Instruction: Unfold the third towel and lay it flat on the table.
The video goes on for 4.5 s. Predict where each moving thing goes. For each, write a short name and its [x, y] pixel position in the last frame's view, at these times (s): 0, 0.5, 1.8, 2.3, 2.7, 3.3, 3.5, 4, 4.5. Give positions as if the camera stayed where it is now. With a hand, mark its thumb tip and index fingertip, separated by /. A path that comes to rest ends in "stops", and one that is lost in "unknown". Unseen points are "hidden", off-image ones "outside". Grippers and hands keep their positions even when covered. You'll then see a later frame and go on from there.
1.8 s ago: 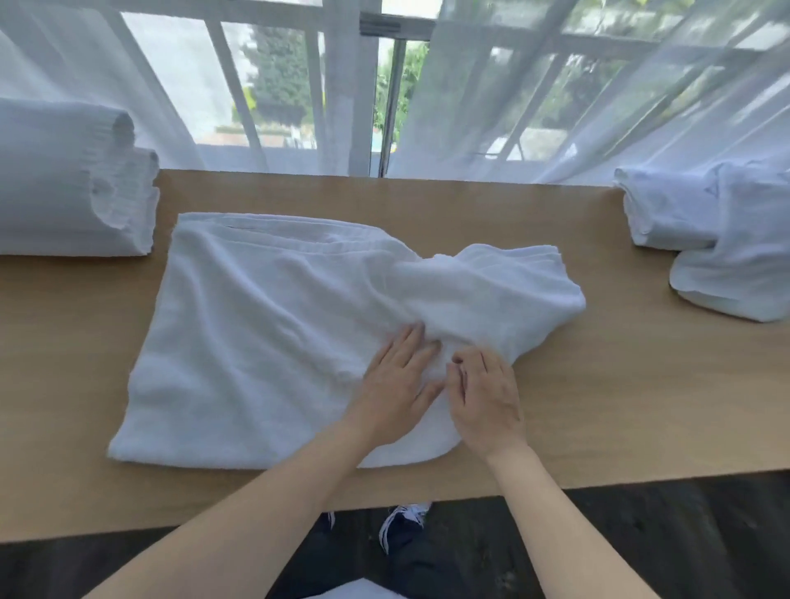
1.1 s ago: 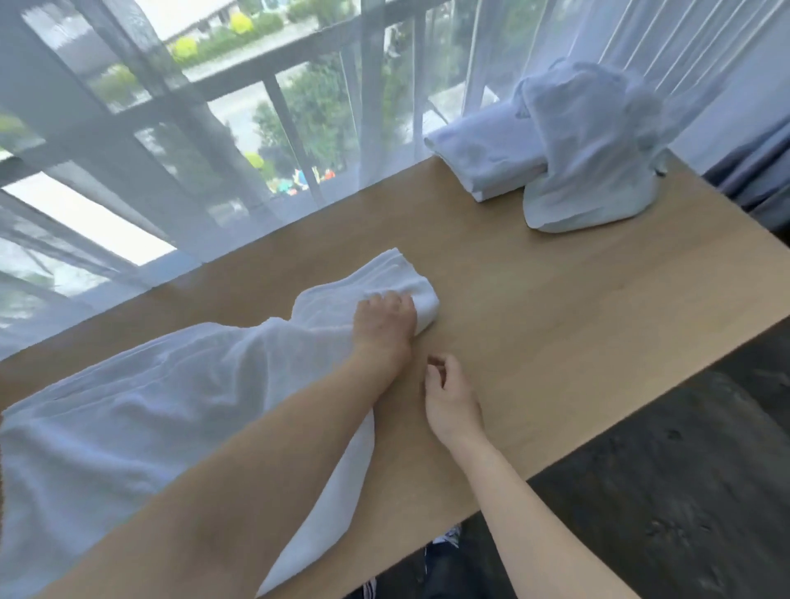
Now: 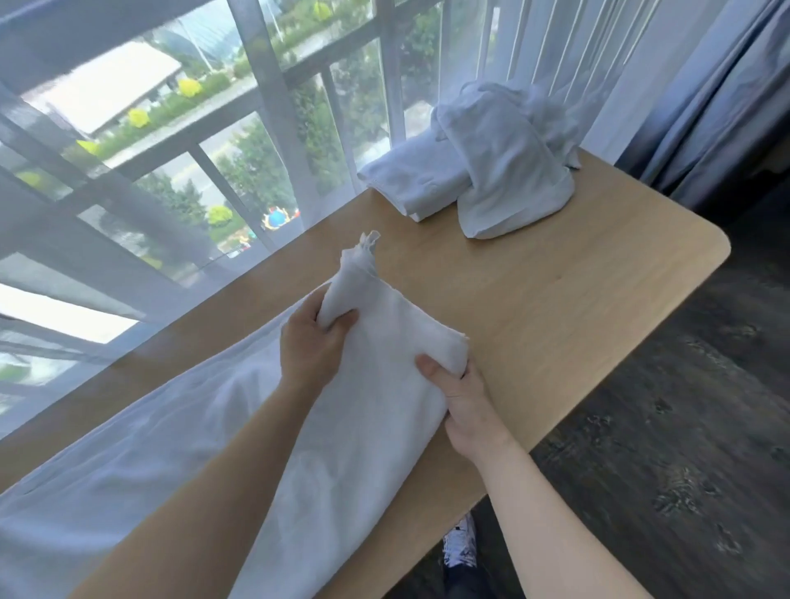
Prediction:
white towel with embossed logo: [259, 451] [260, 457] [310, 418] [322, 417] [294, 426] [265, 452] [264, 455] [262, 447] [268, 441]
left hand: [355, 311]/[347, 283] [395, 345]/[373, 307] [375, 257]/[359, 249] [369, 251]/[354, 241] [369, 314]/[351, 287] [282, 305]/[276, 310] [295, 309]/[282, 302] [286, 306]/[267, 317] [347, 346]/[323, 316]
right hand: [415, 358]/[422, 339] [490, 344]/[495, 334] [497, 326]/[512, 340] [493, 319]/[526, 336] [507, 315]/[521, 335] [514, 316]/[519, 331] [513, 316]/[517, 328] [510, 315]/[518, 327] [373, 351]/[364, 324]

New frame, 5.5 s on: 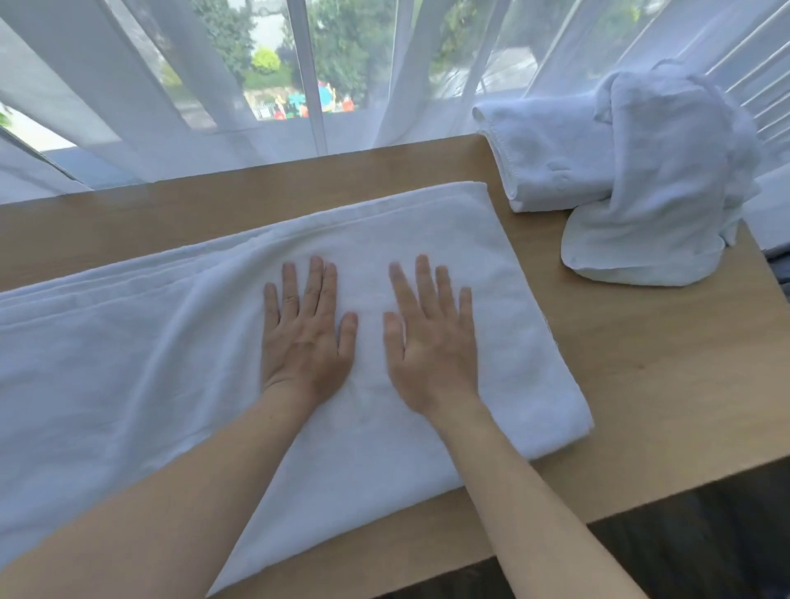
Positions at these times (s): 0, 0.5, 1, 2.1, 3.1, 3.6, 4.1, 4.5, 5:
left hand: [346, 314]/[322, 266] [365, 409]/[345, 352] [358, 419]/[335, 358] [109, 295]/[97, 265] [93, 419]/[90, 364] [107, 347]/[104, 300] outside [59, 509]/[46, 443] outside
right hand: [393, 313]/[400, 267] [495, 366]/[507, 319] [424, 405]/[437, 347] [202, 435]/[233, 379] [209, 431]/[230, 379] [200, 438]/[218, 380] stops

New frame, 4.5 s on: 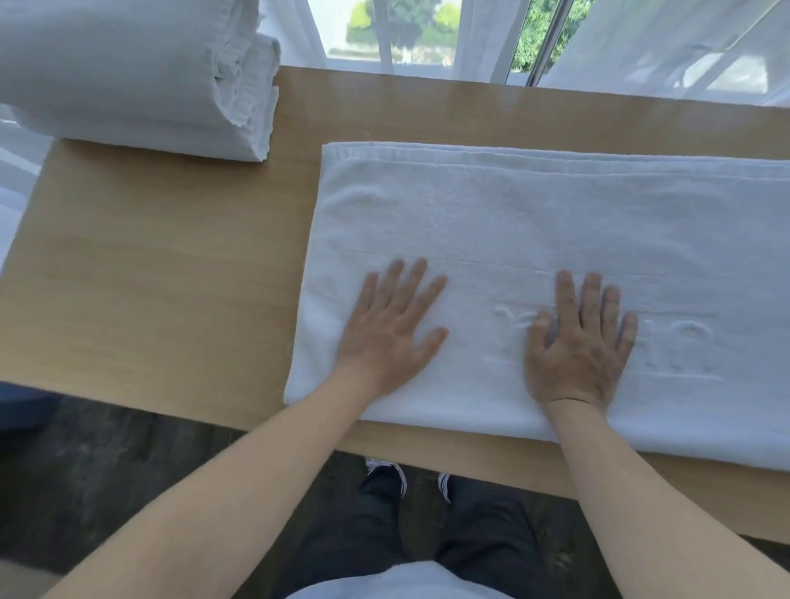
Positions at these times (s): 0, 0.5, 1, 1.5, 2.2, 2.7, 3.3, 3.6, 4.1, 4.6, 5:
white towel with embossed logo: [592, 284] [592, 284] [592, 284] [592, 284] [592, 284] [592, 284] [592, 284] [592, 284] [592, 284] [670, 289] [639, 278]
left hand: [438, 324]/[435, 272] [390, 191]/[373, 155] [368, 326]/[356, 278] [370, 306]/[353, 258] [518, 280]/[529, 240] [541, 226]/[563, 196] [537, 308]/[533, 264] [629, 346]/[606, 294] outside outside outside
right hand: [551, 315]/[576, 276] [550, 316]/[576, 276] [553, 315]/[575, 276] [550, 316]/[576, 277] [547, 317]/[577, 278] [546, 314]/[577, 275] [561, 315]/[579, 279] [661, 334]/[669, 298] outside outside outside

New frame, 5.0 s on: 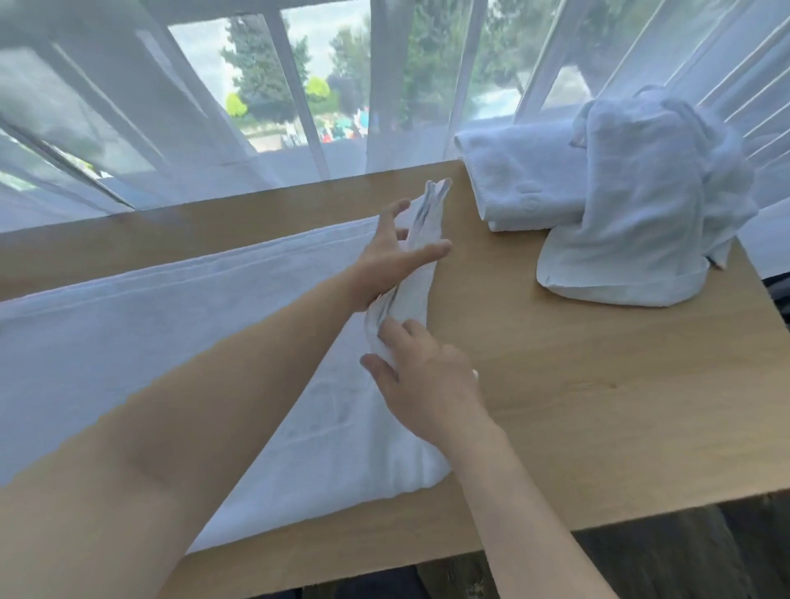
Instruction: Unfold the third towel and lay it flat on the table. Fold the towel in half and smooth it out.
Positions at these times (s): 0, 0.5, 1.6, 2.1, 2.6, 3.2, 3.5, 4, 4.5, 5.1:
white towel with embossed logo: [204, 377] [203, 384] [87, 412] [66, 423] [60, 412] [95, 410] [85, 406] stops
left hand: [449, 242]/[410, 204] [194, 256]/[190, 246] outside outside outside outside outside [63, 459]/[57, 411] [1, 339]/outside [144, 345]/[170, 308]
right hand: [365, 352]/[381, 340] [161, 433]/[156, 400] outside outside outside/[6, 475] [71, 475]/[95, 434] [95, 482]/[132, 408] [122, 464]/[136, 403] [130, 459]/[144, 398] [136, 452]/[147, 394]

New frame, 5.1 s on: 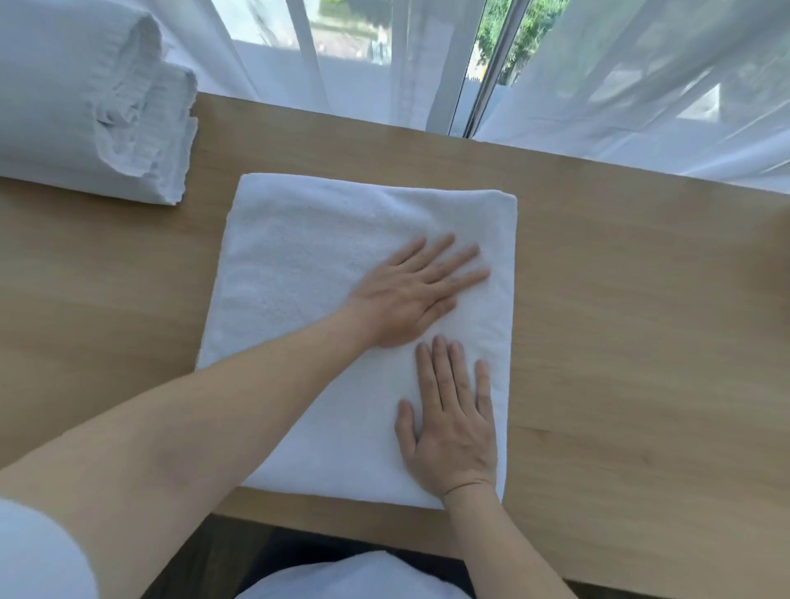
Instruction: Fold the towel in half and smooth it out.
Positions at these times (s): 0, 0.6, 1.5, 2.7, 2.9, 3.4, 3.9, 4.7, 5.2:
white towel with embossed logo: [360, 327] [360, 327] [360, 327] [360, 327] [360, 327] [388, 342] [432, 341] stops
left hand: [451, 297]/[480, 266] [483, 210]/[494, 175] [311, 358]/[298, 312] [330, 433]/[308, 377] [326, 504]/[282, 450] [349, 438]/[259, 420] [322, 305]/[310, 249] [408, 383]/[408, 329] [406, 380]/[409, 325]
right hand: [410, 397]/[432, 345] [409, 398]/[432, 345] [412, 400]/[433, 347] [412, 399]/[434, 347] [414, 402]/[434, 349] [425, 424]/[449, 372] [353, 439]/[373, 414] [488, 322]/[502, 272] [536, 252]/[565, 214]

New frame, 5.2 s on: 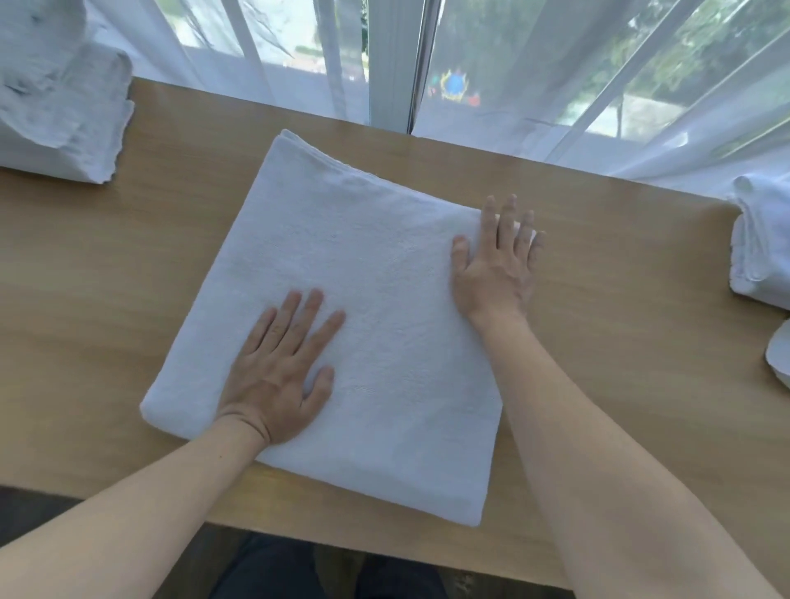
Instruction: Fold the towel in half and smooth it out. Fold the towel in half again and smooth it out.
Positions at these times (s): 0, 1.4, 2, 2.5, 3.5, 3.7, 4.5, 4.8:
white towel with embossed logo: [348, 321] [339, 331] [348, 289] [390, 232] [393, 219] [393, 219] [393, 229] [383, 240]
left hand: [326, 363]/[332, 308] [178, 418]/[207, 374] [209, 285]/[237, 215] [265, 139]/[281, 181] [395, 194]/[408, 161] [380, 190]/[382, 147] [304, 128]/[276, 191] [285, 140]/[280, 202]
right hand: [463, 239]/[491, 204] [366, 482]/[371, 419] [419, 323]/[441, 335] [540, 237]/[545, 219] [413, 200]/[421, 164] [432, 197]/[451, 167] [504, 204]/[537, 261] [506, 206]/[503, 264]

